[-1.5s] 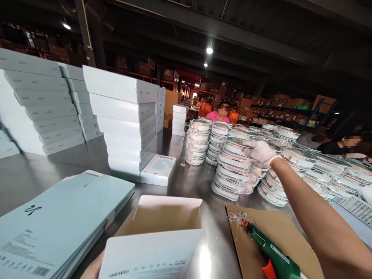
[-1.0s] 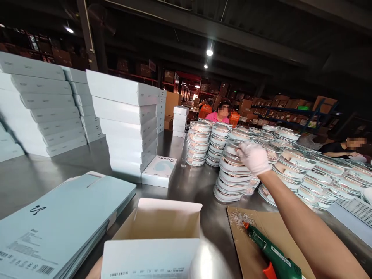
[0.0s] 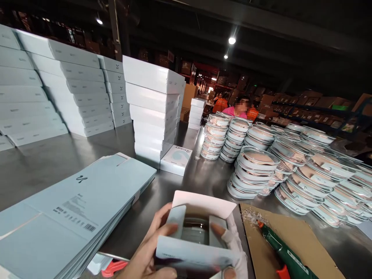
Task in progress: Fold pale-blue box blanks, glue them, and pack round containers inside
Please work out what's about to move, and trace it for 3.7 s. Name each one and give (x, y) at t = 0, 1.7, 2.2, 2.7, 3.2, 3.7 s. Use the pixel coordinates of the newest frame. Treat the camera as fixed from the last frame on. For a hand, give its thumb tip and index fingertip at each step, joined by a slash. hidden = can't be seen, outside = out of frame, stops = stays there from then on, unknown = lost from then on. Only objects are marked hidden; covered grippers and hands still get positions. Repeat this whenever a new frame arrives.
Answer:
green hot glue gun: (284, 252) hidden (284, 241) (277, 239) (269, 237) (269, 237)
pale-blue cardboard box: (198, 239) (204, 227) (197, 233) (198, 232) (193, 233) (204, 228)
left hand: (171, 267)/(179, 227) (200, 236)/(203, 213) (181, 233)/(185, 210) (178, 257)/(187, 223) (179, 245)/(188, 239) (165, 207)/(170, 198)

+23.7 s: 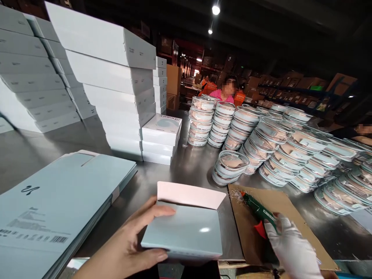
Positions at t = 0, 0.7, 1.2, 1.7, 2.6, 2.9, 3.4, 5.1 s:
green hot glue gun: (264, 217) hidden hidden (275, 216) (266, 217) stops
pale-blue cardboard box: (185, 226) (194, 218) (195, 219) (190, 223) (188, 226) (183, 222) (208, 167) (164, 113)
pale-blue cardboard box: (41, 213) (41, 213) (41, 213) (41, 213) (41, 213) (41, 213) (41, 213) (175, 209)
left hand: (158, 246)/(166, 214) (182, 217)/(184, 197) (190, 225)/(191, 204) (172, 225)/(177, 200) (163, 245)/(152, 211) (170, 238)/(177, 226) (133, 208)/(133, 187) (153, 222)/(159, 201)

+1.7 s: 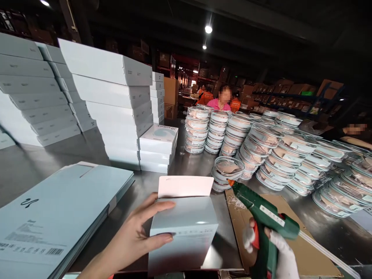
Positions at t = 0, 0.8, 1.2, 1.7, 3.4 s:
green hot glue gun: (266, 219) (258, 220) stops
pale-blue cardboard box: (183, 229) (178, 227) (173, 225) (199, 172) (156, 126)
pale-blue cardboard box: (38, 225) (38, 225) (38, 225) (38, 225) (169, 216)
left hand: (167, 232)/(172, 207) (156, 250)/(145, 216) (163, 244)/(169, 231) (128, 216)/(128, 195) (146, 227)/(153, 208)
right hand: (260, 225)/(249, 221) (208, 258)/(210, 215) (203, 246)/(196, 223) (198, 185)/(208, 171) (214, 221)/(234, 182)

